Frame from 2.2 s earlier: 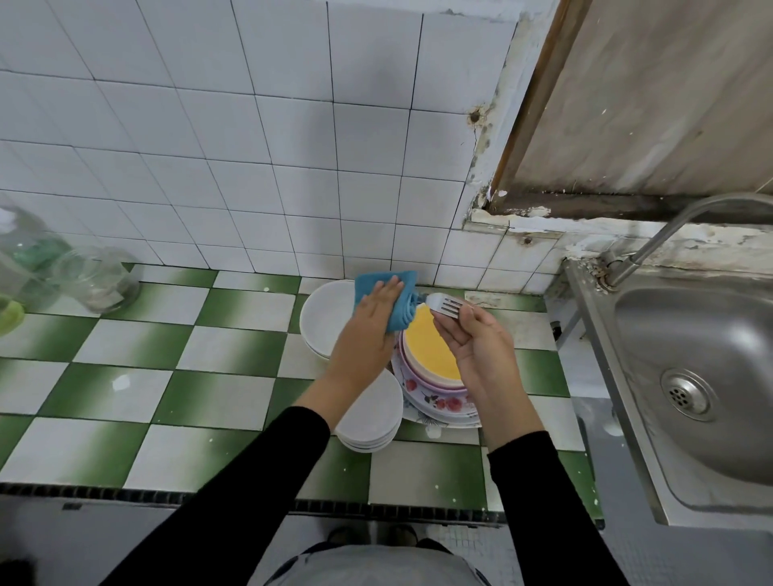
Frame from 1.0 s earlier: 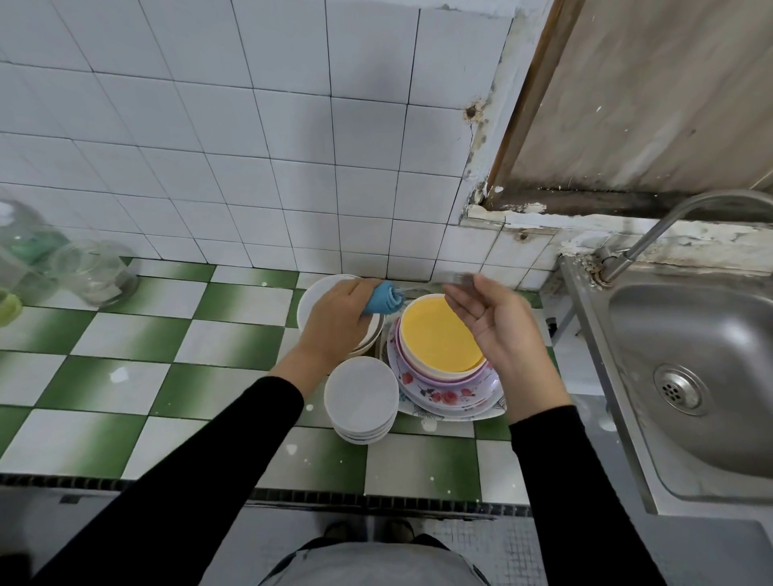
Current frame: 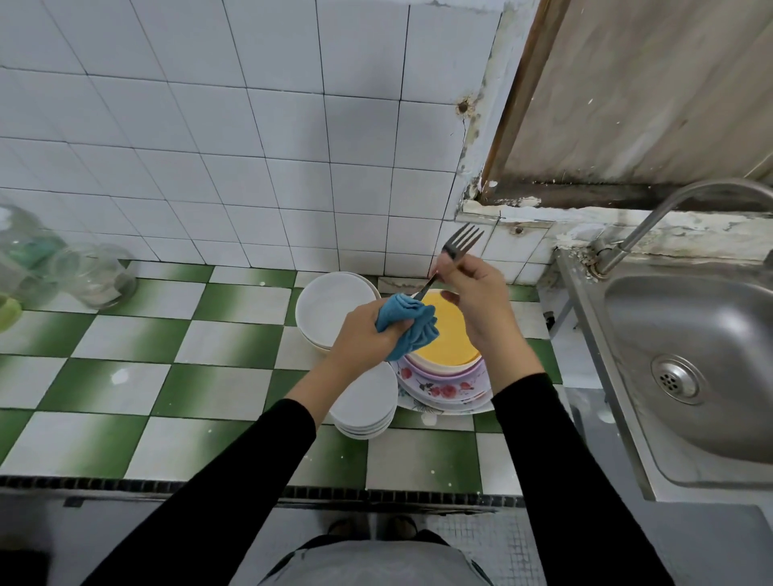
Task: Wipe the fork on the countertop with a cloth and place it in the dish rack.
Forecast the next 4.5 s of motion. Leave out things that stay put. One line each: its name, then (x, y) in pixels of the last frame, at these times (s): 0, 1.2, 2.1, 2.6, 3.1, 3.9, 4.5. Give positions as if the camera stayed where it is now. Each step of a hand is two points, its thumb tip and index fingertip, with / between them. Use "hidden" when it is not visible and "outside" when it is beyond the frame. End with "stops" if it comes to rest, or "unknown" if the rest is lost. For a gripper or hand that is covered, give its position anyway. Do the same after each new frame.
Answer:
blue cloth: (408, 323) (373, 286) (371, 270) (379, 294) (392, 306) (358, 324) (366, 259)
metal fork: (438, 273) (406, 313) (380, 266) (376, 322) (394, 314) (416, 287) (394, 278)
left hand: (411, 317)/(413, 317) (361, 274)/(373, 270) (388, 268)/(378, 259) (389, 284)/(379, 284) (403, 296)/(394, 295) (377, 311)/(368, 310) (373, 267)/(374, 260)
right hand: (438, 258)/(433, 266) (409, 313)/(413, 336) (405, 290)/(398, 266) (398, 264)/(398, 276) (406, 265)/(399, 259) (457, 253)/(450, 255) (422, 272)/(411, 273)

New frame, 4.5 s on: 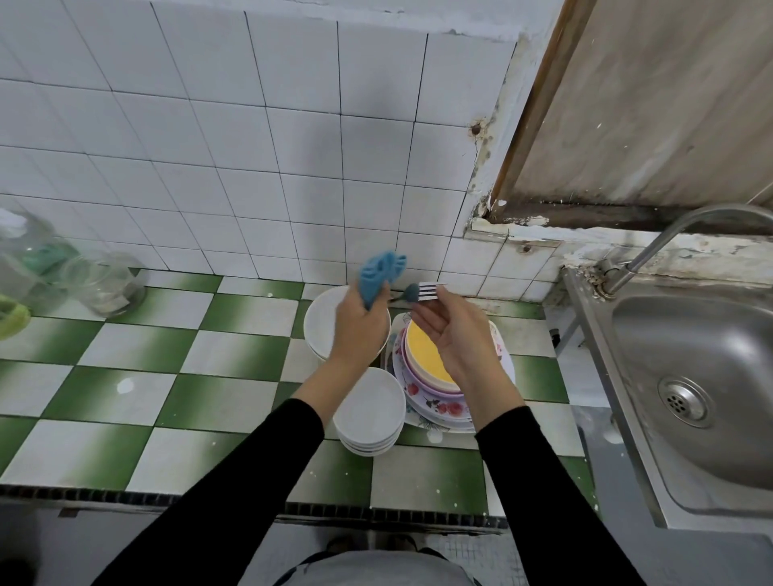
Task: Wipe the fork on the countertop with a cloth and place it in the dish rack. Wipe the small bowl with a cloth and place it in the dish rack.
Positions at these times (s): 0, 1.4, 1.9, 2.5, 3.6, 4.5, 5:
blue cloth: (379, 275) (724, 355) outside outside outside (434, 362) (350, 343)
metal fork: (406, 295) outside outside outside hidden hidden hidden
left hand: (386, 284)/(387, 277) (701, 356)/(728, 344) outside outside outside (425, 376)/(431, 351) (348, 354)/(344, 333)
right hand: (434, 290)/(423, 290) outside outside outside outside (505, 368)/(489, 355) (413, 364)/(405, 367)

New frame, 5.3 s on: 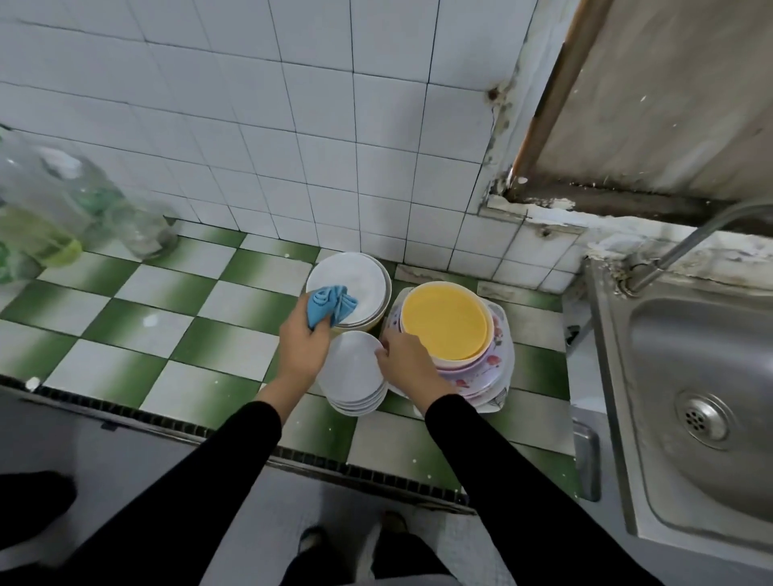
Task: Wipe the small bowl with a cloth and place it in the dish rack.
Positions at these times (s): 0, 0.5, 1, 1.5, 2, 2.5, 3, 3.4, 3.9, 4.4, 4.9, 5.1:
blue cloth: (330, 304) (327, 306) (324, 308) (325, 299) (323, 301) (327, 290) (326, 287) (321, 286) (322, 280) (368, 296) (395, 280) (393, 318)
small white bowl with blue stripes: (350, 366) (347, 364) (348, 363) (361, 336) (357, 331) (360, 326) (353, 326) (354, 314) (376, 306) (366, 297) (363, 281) (380, 292)
left hand: (326, 313)/(327, 294) (320, 310)/(326, 295) (320, 313)/(324, 297) (321, 304)/(323, 290) (321, 304)/(321, 289) (324, 291)/(323, 276) (322, 287)/(324, 274) (321, 288)/(324, 275) (318, 276)/(318, 270) (370, 316)/(378, 277) (397, 278)/(388, 268) (401, 332)/(395, 338)
right hand: (378, 343)/(382, 344) (390, 352)/(390, 348) (389, 341)/(391, 337) (403, 321)/(404, 313) (396, 324)/(397, 314) (392, 332)/(403, 317) (369, 326)/(379, 304) (371, 312)/(385, 295) (410, 299)/(392, 299) (396, 280)/(370, 278) (414, 283)/(393, 278) (422, 284)/(397, 279)

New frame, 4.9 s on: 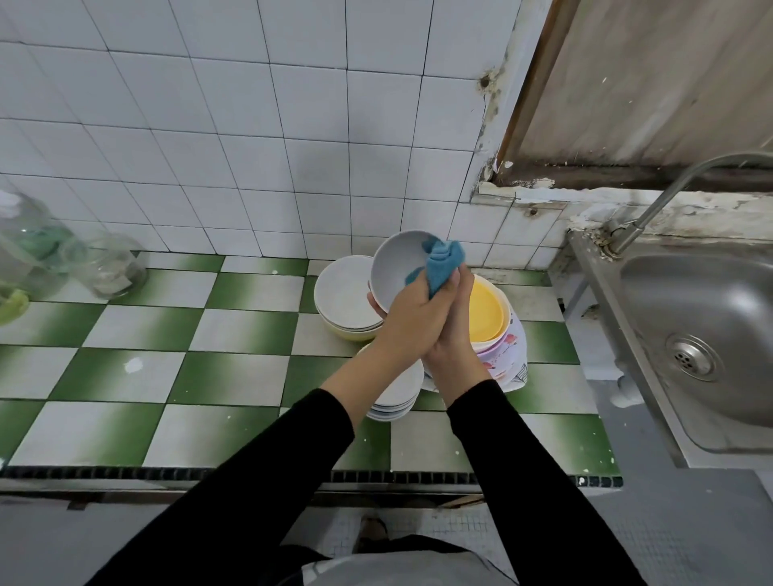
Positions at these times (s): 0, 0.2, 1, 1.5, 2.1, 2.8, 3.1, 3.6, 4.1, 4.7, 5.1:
blue cloth: (440, 263) (438, 303) (426, 323) (403, 281) (428, 312) (420, 305) (428, 325) (369, 296) (361, 295) (411, 260) (408, 264)
small white bowl with blue stripes: (407, 269) (425, 278) (422, 299) (432, 307) (421, 305) (424, 303) (430, 298) (416, 284) (435, 283) (424, 299) (424, 306)
left hand: (444, 260)/(428, 253) (452, 314)/(442, 324) (432, 334)/(433, 343) (399, 286)/(410, 290) (444, 328)/(454, 321) (435, 320)/(444, 288) (436, 350)/(438, 322) (388, 276)/(393, 271) (361, 279)/(359, 283) (432, 279)/(408, 231) (415, 269)/(414, 245)
right hand: (445, 268)/(423, 266) (455, 267)/(422, 269) (448, 282)/(419, 286) (462, 287)/(423, 291) (449, 292)/(419, 295) (449, 288)/(414, 292) (460, 277)/(428, 291) (469, 287)/(426, 298) (473, 274)/(455, 268) (430, 285)/(418, 271) (435, 280)/(419, 277)

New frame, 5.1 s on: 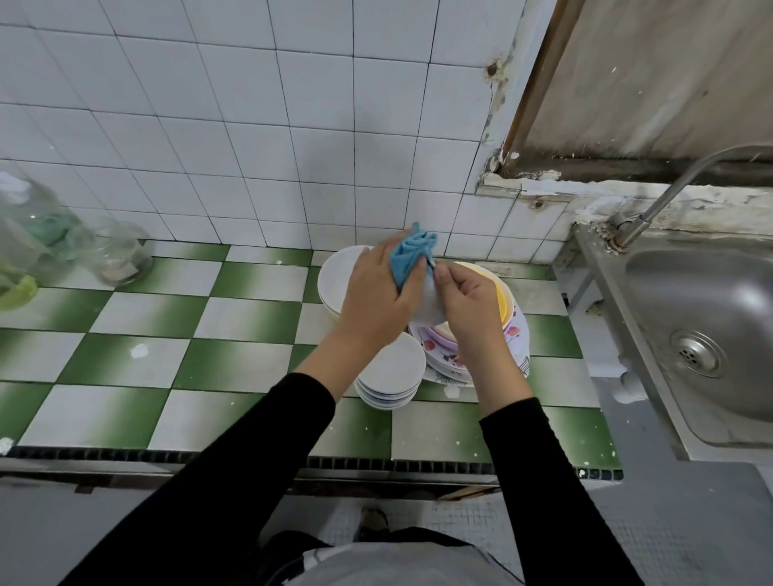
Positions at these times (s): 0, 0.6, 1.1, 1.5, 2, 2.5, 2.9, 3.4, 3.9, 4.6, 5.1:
blue cloth: (412, 251) (401, 259) (427, 257) (420, 249) (385, 258) (403, 253) (424, 261) (383, 270) (414, 294) (382, 271) (412, 287)
small white bowl with blue stripes: (426, 294) (437, 251) (432, 288) (429, 286) (426, 268) (427, 279) (429, 304) (429, 274) (435, 282) (436, 299) (427, 289)
left hand: (419, 256)/(418, 233) (414, 266)/(397, 236) (434, 270)/(439, 238) (425, 258)/(431, 227) (397, 260)/(388, 235) (412, 249)/(409, 236) (430, 259)/(436, 246) (399, 273)/(387, 248) (428, 306)/(421, 257) (390, 266)/(380, 265) (414, 311)/(427, 262)
right hand: (438, 268)/(422, 265) (468, 254)/(452, 247) (446, 263)/(430, 259) (445, 258)/(429, 256) (459, 265)/(441, 261) (446, 272)/(436, 266) (441, 270)/(423, 267) (463, 268)/(452, 265) (444, 276)/(435, 279) (459, 277)/(427, 288) (448, 266)/(413, 274)

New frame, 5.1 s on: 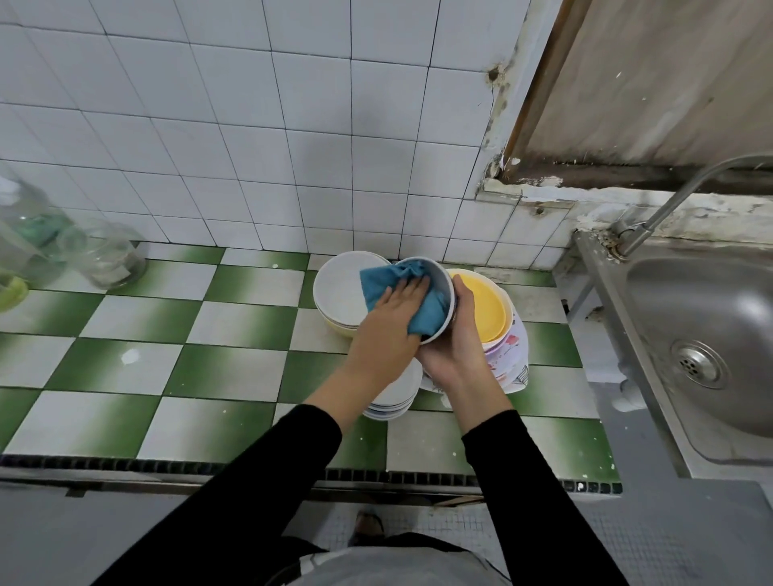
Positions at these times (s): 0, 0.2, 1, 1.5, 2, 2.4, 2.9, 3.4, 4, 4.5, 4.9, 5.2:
blue cloth: (408, 297) (415, 304) (430, 290) (433, 299) (420, 275) (512, 303) (770, 471) outside outside outside outside outside
small white bowl with blue stripes: (424, 298) (429, 297) (443, 286) (462, 285) (494, 290) (595, 351) outside outside outside outside outside outside
left hand: (411, 321)/(425, 271) (432, 326)/(440, 299) (449, 305)/(447, 293) (433, 309)/(441, 294) (410, 239)/(431, 248) (491, 263)/(524, 283) outside outside outside outside outside outside
right hand: (446, 277)/(410, 282) (456, 277)/(422, 286) (471, 272)/(427, 276) (494, 267)/(452, 276) (533, 266)/(487, 266) (661, 337)/(599, 324) outside outside outside outside outside outside

